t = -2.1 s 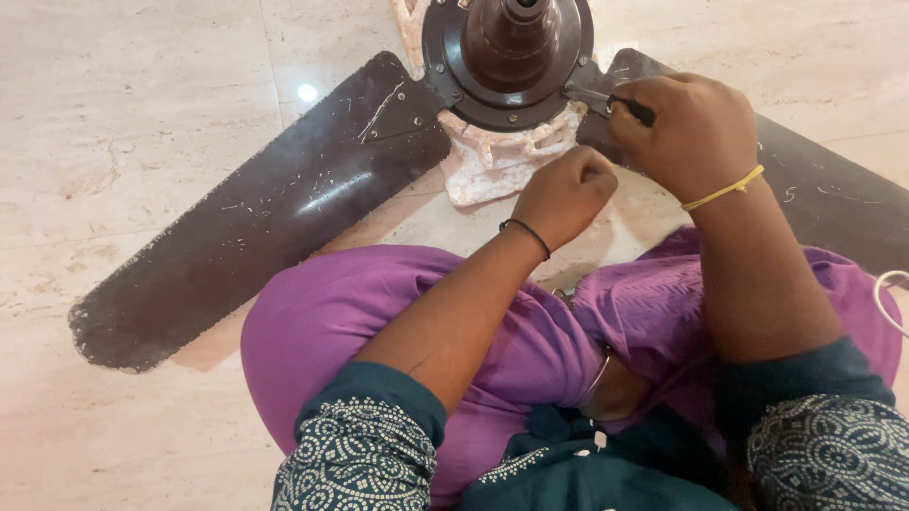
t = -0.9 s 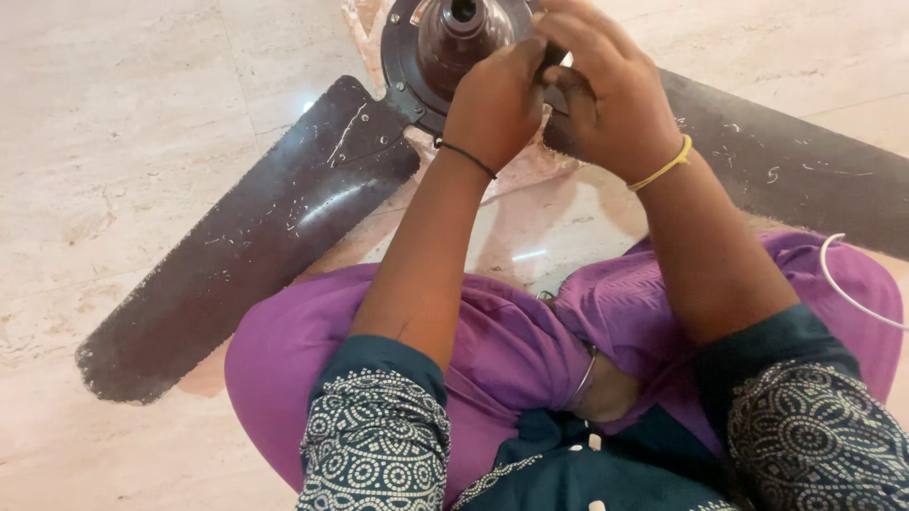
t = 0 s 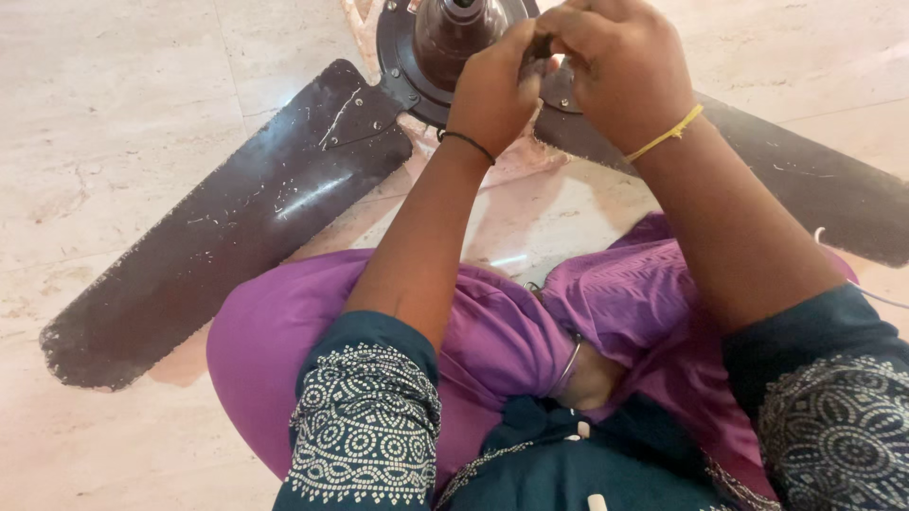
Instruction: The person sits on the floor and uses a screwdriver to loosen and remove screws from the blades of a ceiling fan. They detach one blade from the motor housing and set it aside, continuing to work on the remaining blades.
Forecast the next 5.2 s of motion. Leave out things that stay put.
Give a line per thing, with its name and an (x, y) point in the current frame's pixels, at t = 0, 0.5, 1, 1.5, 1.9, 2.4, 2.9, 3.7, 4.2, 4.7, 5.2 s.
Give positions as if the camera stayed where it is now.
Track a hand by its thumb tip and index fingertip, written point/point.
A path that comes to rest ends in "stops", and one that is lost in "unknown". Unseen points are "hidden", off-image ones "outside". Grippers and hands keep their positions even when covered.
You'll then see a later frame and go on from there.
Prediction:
black-handled screwdriver: (544, 47) (559, 34) (557, 41) (549, 53) (533, 49) (534, 52) (539, 55) (523, 65) (517, 64) (521, 67) (526, 69)
left hand: (545, 60)/(540, 35) (545, 64)/(555, 38) (553, 73)/(556, 45) (542, 64)/(547, 45) (541, 65)/(534, 47) (546, 69)/(532, 56) (546, 69)/(538, 53) (538, 67)/(536, 44) (531, 68)/(534, 44) (528, 69)/(524, 58) (521, 79)/(522, 76)
right hand: (569, 39)/(559, 19) (545, 55)/(584, 29) (563, 50)/(582, 41) (571, 55)/(576, 48) (561, 65)/(548, 54) (558, 67)/(549, 54) (567, 64)/(555, 56) (556, 75)/(559, 68) (560, 74)/(564, 72) (554, 73)/(553, 65) (555, 76)/(555, 57)

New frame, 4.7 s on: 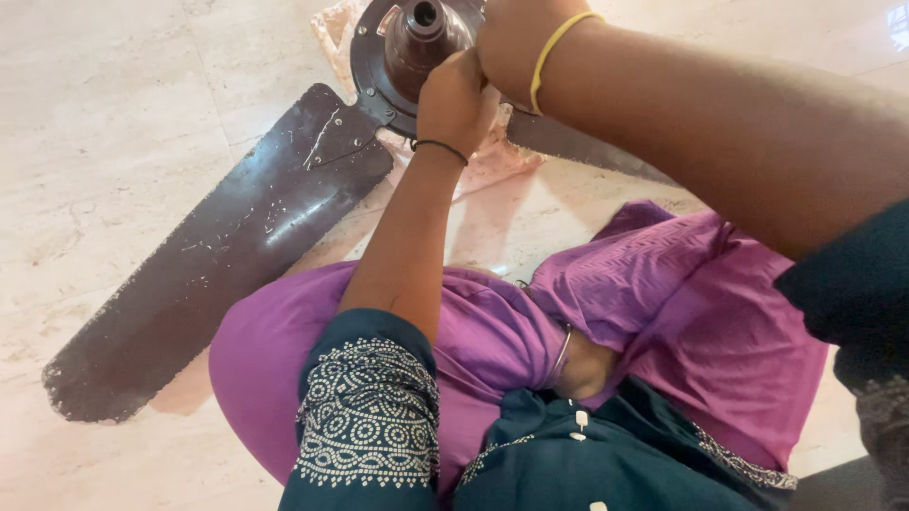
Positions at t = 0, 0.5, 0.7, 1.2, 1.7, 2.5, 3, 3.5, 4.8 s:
black-handled screwdriver: (491, 75) (495, 77) (498, 78) (491, 73) (478, 76) (501, 61) (584, 155) (591, 147) (571, 144)
left hand: (497, 76)/(492, 67) (492, 87)/(492, 83) (498, 86)/(495, 82) (492, 80)/(493, 72) (489, 83)/(491, 59) (507, 76)/(499, 60) (520, 94)/(515, 85) (551, 279)/(523, 263) (492, 232)/(465, 213)

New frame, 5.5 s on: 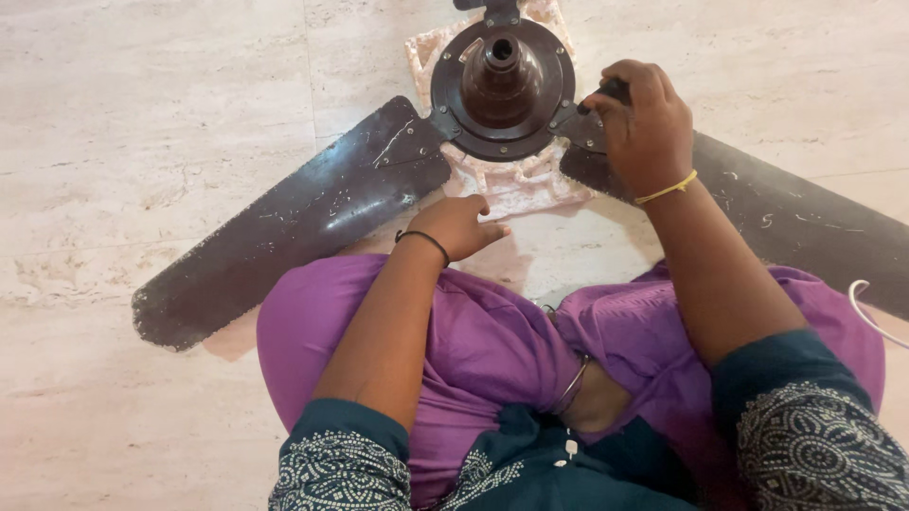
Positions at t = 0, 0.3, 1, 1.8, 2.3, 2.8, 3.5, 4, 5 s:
black-handled screwdriver: (592, 102) (591, 96) (579, 103) (581, 102) (573, 111) (577, 103) stops
right hand: (589, 93)/(605, 69) (573, 102)/(618, 49) (566, 105)/(602, 65) (566, 107)/(602, 63) (568, 107)/(590, 76) stops

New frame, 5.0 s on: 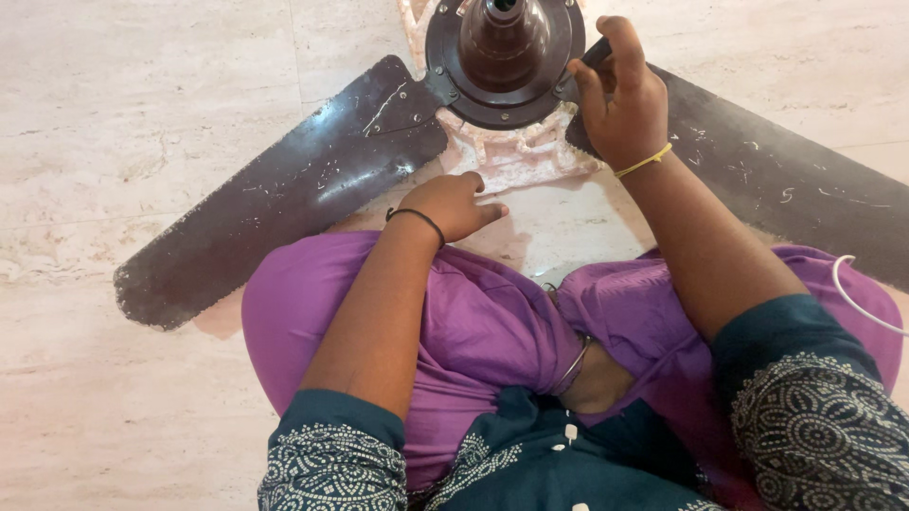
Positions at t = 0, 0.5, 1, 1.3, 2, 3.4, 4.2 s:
black-handled screwdriver: (587, 62) (585, 61) (584, 62) (583, 49) (566, 56) (583, 62) (605, 59)
right hand: (574, 63)/(606, 22) (571, 62)/(601, 22) (588, 39)/(602, 17) (601, 30)/(596, 16) (566, 49)/(568, 28) (581, 41)/(592, 32) outside/(640, 3)

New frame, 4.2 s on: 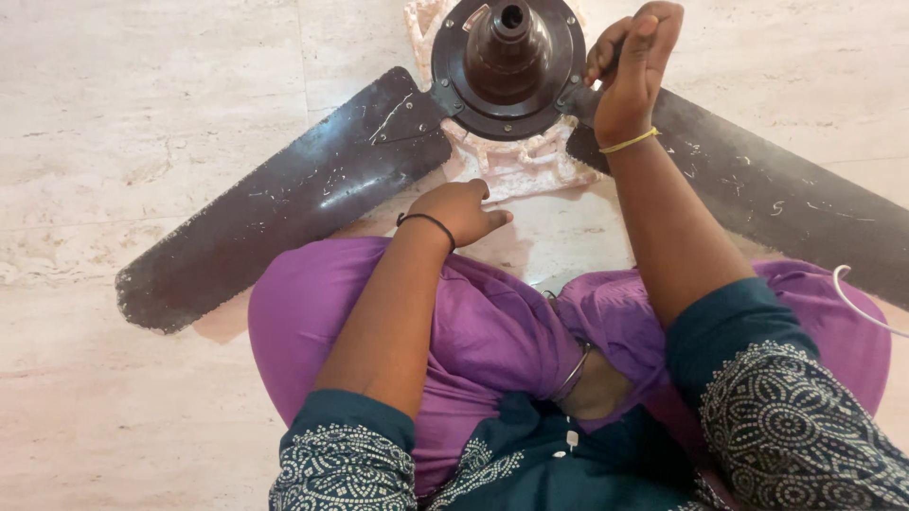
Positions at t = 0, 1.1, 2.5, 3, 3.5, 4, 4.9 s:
black-handled screwdriver: (596, 72) (613, 69) (600, 71) (623, 74) (614, 77) (613, 80) (580, 90)
left hand: (507, 219)/(482, 198) (532, 225)/(501, 196) (546, 217)/(516, 189) (543, 223)/(513, 194) (545, 221)/(517, 191) (594, 124)/(605, 57) (588, 96)/(619, 78)
right hand: (654, 8)/(630, 20) (650, 30)/(647, 13) (590, 76)/(598, 42) (623, 65)/(645, 39) (616, 70)/(632, 50) (605, 94)/(606, 66) (560, 117)/(557, 103)

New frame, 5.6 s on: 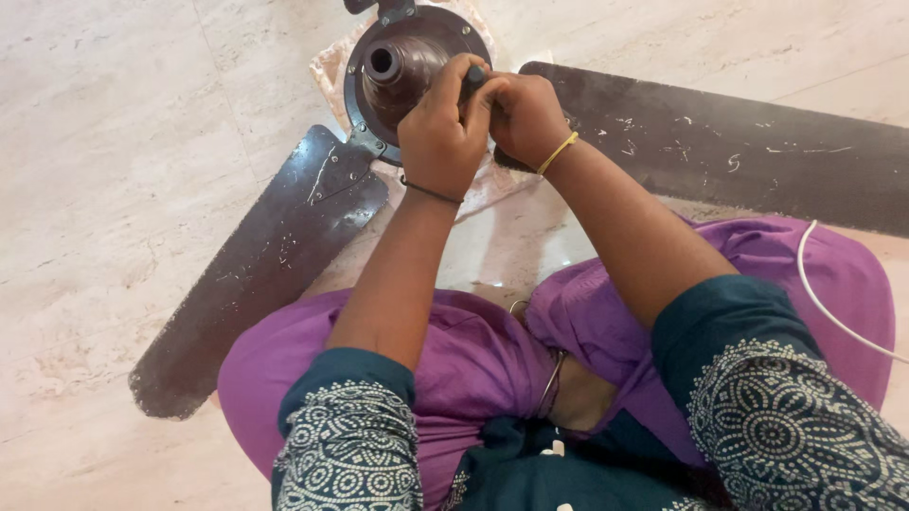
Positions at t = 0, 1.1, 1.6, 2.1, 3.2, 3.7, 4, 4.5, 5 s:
black-handled screwdriver: (472, 82) (502, 96) (480, 67) (491, 50) (466, 52) (426, 50) (447, 53) (457, 50) (505, 39)
left hand: (496, 86)/(476, 66) (505, 80)/(495, 78) (510, 75)/(480, 55) (501, 61)/(478, 30) (499, 45)/(452, 33) (463, 15)/(419, 19) (479, 24)/(447, 40) (494, 30)/(458, 35) (511, 48)/(485, 29)
right hand: (477, 101)/(475, 93) (488, 104)/(491, 81) (489, 104)/(483, 75) (491, 90)/(489, 63) (491, 108)/(504, 94) (489, 138)/(490, 118) (452, 171)/(441, 152) (481, 160)/(482, 146) (506, 80)/(512, 72)

